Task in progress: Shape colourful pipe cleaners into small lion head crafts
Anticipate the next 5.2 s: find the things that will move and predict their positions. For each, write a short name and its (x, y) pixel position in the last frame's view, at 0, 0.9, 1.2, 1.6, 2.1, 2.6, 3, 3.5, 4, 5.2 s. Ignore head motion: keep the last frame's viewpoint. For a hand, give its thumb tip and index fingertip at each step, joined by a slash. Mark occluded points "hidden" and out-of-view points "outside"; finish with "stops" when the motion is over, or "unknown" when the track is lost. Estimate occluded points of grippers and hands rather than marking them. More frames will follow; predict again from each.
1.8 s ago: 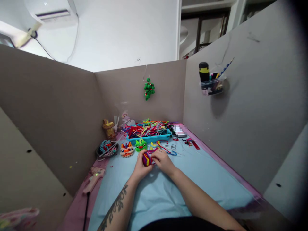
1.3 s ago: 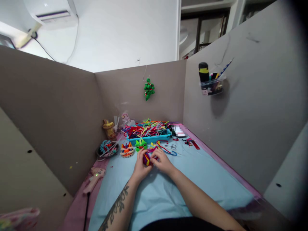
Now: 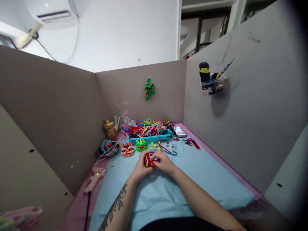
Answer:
purple and yellow pipe cleaner lion head: (149, 160) (150, 159) (149, 158) (143, 155) (144, 156) (144, 156) (145, 157) (145, 156) (147, 156) (149, 161)
left hand: (151, 169)/(150, 153) (154, 166)/(150, 151) (147, 158)/(146, 150) (140, 155)/(137, 148) (140, 155)/(138, 149) (140, 155)/(139, 150) (142, 155)/(140, 150) (142, 155)/(140, 150) (143, 157)/(142, 151) (146, 161)/(145, 153)
right hand: (153, 162)/(152, 162) (151, 159)/(157, 162) (154, 153)/(155, 151) (150, 156)/(149, 156) (150, 160)/(150, 162) (151, 160)/(150, 163) (149, 161)/(152, 165) (151, 158)/(150, 160) (152, 157)/(152, 160) (152, 154)/(154, 160)

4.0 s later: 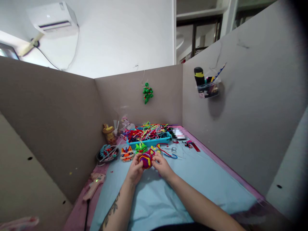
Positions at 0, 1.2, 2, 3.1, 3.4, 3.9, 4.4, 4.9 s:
purple and yellow pipe cleaner lion head: (146, 160) (148, 165) (148, 166) (148, 166) (148, 166) (148, 168) stops
red pipe cleaner: (164, 151) (164, 151) (164, 151) (164, 162) (179, 153) (146, 161) stops
left hand: (143, 161)/(141, 155) (145, 165)/(145, 157) (152, 167)/(149, 158) (146, 161)/(147, 159) (145, 160)/(145, 159) (146, 162)/(146, 160) stops
right hand: (151, 161)/(152, 164) (151, 158)/(154, 164) (153, 159)/(149, 158) (163, 149)/(165, 146) (185, 140)/(186, 141) (148, 161)/(147, 163) stops

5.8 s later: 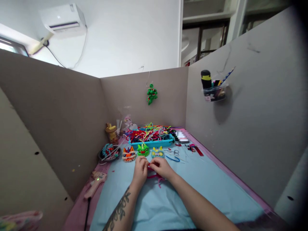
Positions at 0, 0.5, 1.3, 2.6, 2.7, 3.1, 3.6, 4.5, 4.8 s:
left hand: (147, 162)/(149, 166) (148, 164)/(150, 168) (148, 164)/(150, 166) (151, 165)/(153, 164) (151, 165)/(152, 163) (151, 165)/(153, 166) (151, 166)/(153, 167) (152, 166)/(153, 168) (154, 166)/(154, 170)

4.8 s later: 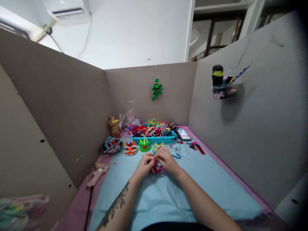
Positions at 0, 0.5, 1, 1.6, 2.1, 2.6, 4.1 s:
purple and yellow pipe cleaner lion head: (156, 167) (154, 163) (152, 158) (154, 158) (151, 150) stops
red pipe cleaner: hidden (158, 165) (158, 162) (161, 165) (154, 163) (152, 163) (153, 166)
left hand: (156, 160)/(155, 164) (151, 156)/(153, 155) (156, 164)/(152, 150) (154, 165)/(152, 149) (150, 154)/(145, 146) (151, 154)/(145, 147) (154, 159)/(146, 147)
right hand: (157, 158)/(155, 160) (158, 156)/(156, 157) (159, 154)/(157, 155) (158, 156)/(159, 158) (155, 153)/(156, 157) (153, 156)/(151, 155) (156, 156)/(154, 159)

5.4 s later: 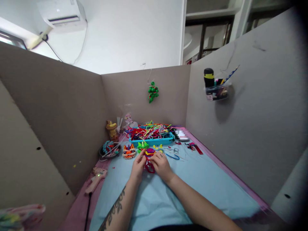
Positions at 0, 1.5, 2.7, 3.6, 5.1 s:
purple and yellow pipe cleaner lion head: (150, 155) (147, 154) (136, 152) (144, 157) (144, 155)
left hand: (147, 156)/(145, 150) (147, 157)/(143, 154) (137, 154)/(133, 152) (143, 156)/(141, 154) (144, 156)/(141, 154)
right hand: (152, 160)/(149, 160) (151, 157)/(151, 161) (157, 163)/(156, 163) (154, 154)/(156, 157) (155, 158)/(151, 154)

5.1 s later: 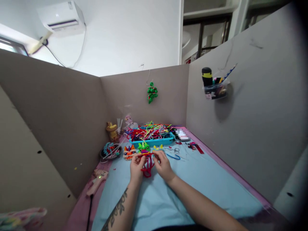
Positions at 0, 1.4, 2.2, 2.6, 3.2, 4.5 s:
red pipe cleaner: (148, 166) (150, 169) (150, 170) (149, 169) (148, 167) (152, 155)
right hand: (155, 158)/(152, 154) (152, 158)/(150, 160) (151, 159)/(155, 164) (151, 159)/(153, 160) stops

